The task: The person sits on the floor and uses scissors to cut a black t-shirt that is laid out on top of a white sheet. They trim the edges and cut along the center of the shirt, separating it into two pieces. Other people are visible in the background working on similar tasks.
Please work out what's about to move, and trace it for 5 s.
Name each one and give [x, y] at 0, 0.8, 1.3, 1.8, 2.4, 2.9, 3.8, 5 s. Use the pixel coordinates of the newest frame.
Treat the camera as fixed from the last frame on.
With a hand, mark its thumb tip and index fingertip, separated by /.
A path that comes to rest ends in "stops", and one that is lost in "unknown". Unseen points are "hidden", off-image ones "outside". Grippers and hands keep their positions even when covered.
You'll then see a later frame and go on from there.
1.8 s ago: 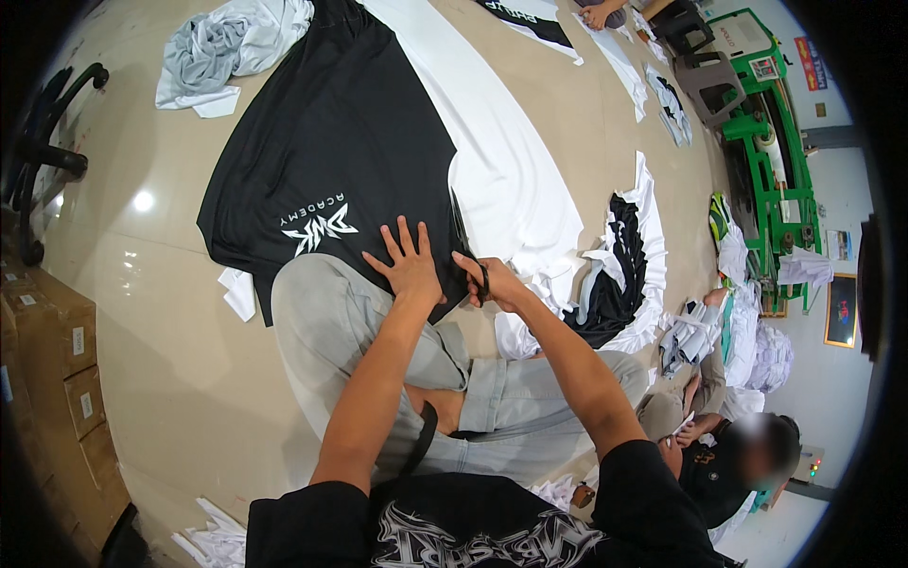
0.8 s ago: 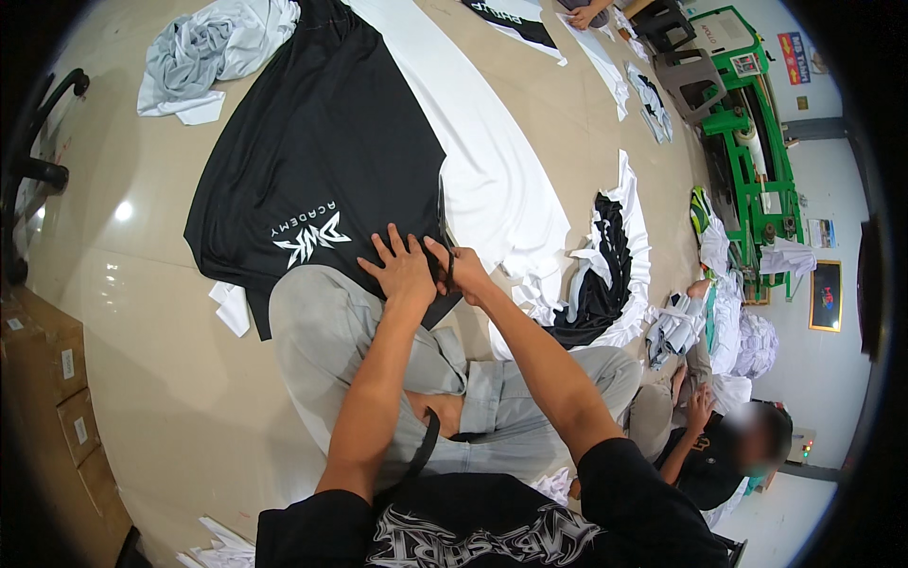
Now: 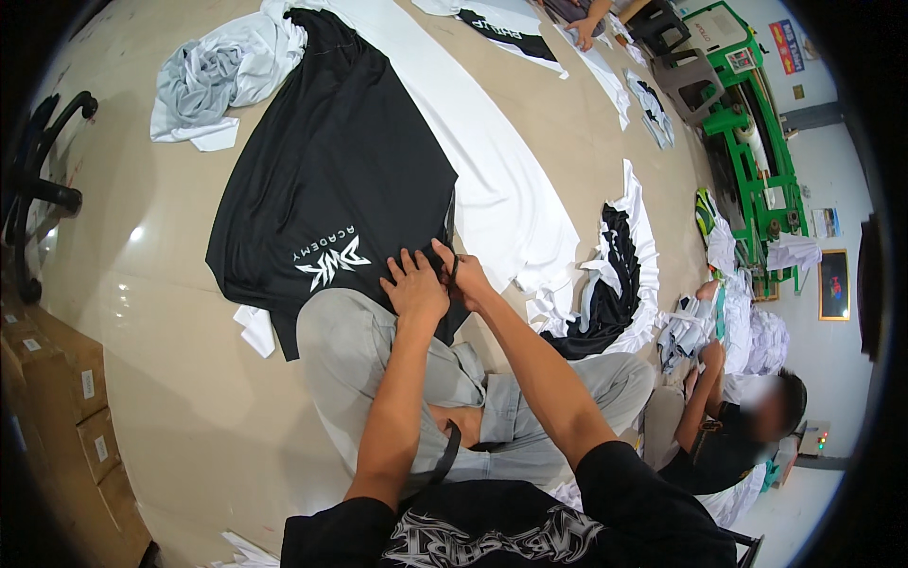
black scissors: [453, 253] [443, 231] [443, 222] [445, 211] [483, 225] [513, 252] [575, 280] [618, 243]
black t-shirt with white logo: [340, 179] [340, 179] [340, 179] [340, 179] [340, 179] [340, 179] [342, 188] [507, 196]
long white fabric sheet: [490, 159] [490, 159] [490, 159] [490, 159] [490, 159] [490, 159] [442, 162] [571, 194]
left hand: [441, 288]/[415, 255] [443, 288]/[412, 252] [440, 282]/[406, 242] [425, 283]/[397, 237] [417, 272]/[393, 233] [411, 309]/[384, 284] [404, 137]/[383, 111] [534, 194]/[539, 171]
right hand: [437, 241]/[443, 270] [434, 220]/[430, 253] [432, 216]/[427, 249] [437, 202]/[430, 232] [465, 238]/[481, 258] [511, 283]/[537, 276] [576, 315]/[585, 315] [608, 262]/[617, 278]

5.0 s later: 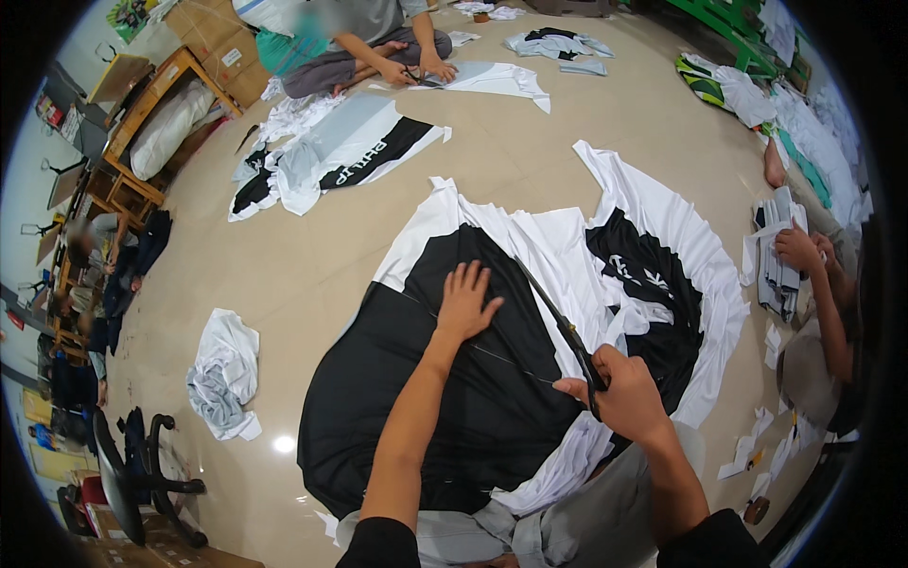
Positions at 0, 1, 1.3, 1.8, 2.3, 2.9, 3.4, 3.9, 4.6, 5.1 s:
black scissors: [573, 341] [539, 375] [539, 401] [545, 390] [570, 363] [575, 396] [559, 378] [572, 377] [569, 378] [554, 376]
black t-shirt with white logo: [433, 376] [367, 405] [366, 406] [368, 392] [358, 402] [346, 414] stops
long white fabric sheet: [546, 256] [413, 293] [421, 294] [436, 298] [410, 296] [420, 315] stops
left hand: [501, 302]/[491, 273] [340, 373]/[306, 368] [412, 335]/[380, 310] [365, 312]/[338, 295] [331, 402]/[304, 395] [460, 478]/[426, 442] [477, 475]/[456, 450] [468, 471]/[445, 447] [468, 470]/[447, 453] [472, 479]/[454, 462]
right hand: [560, 390]/[601, 378] [543, 421]/[585, 402] [549, 439]/[591, 415] [545, 428]/[583, 410] [563, 391]/[595, 388] [571, 418]/[606, 406] [558, 406]/[584, 393] [565, 408]/[597, 400] [560, 408]/[596, 401] [551, 413]/[586, 405]

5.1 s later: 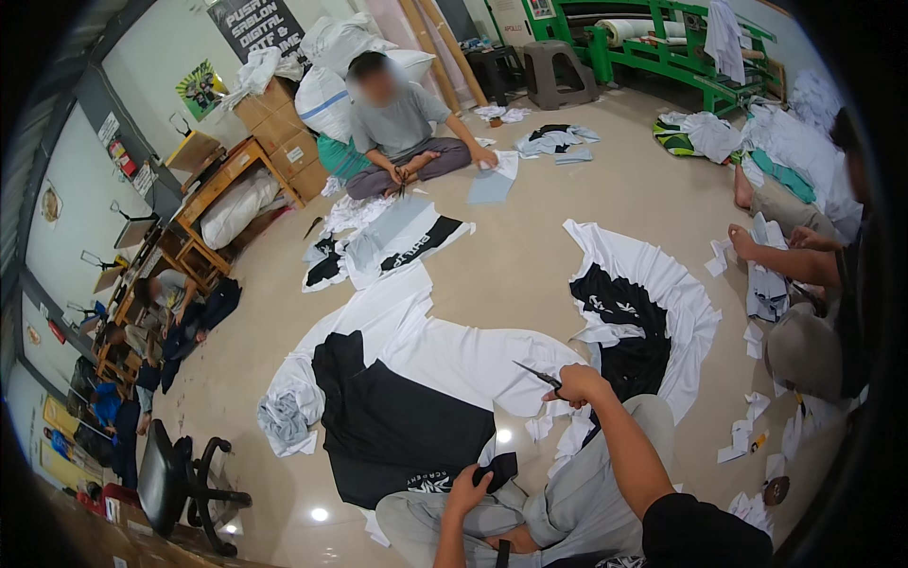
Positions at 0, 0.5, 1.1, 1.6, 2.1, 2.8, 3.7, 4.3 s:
black scissors: [545, 378] [535, 387] [518, 387] [516, 386] [529, 389] [545, 400] [539, 410] [538, 410]
left hand: [492, 473]/[479, 465] outside [602, 555]/[618, 538] [594, 567]/[612, 557] [584, 496]/[596, 484] [471, 449]/[434, 437] [483, 443]/[445, 427] [469, 434]/[464, 424]
right hand: [545, 404]/[573, 400] [536, 413]/[564, 407] [524, 417]/[533, 400] [522, 418]/[531, 400] [533, 415]/[549, 400] [545, 420]/[572, 409] [539, 427]/[571, 420] [542, 427]/[573, 416]

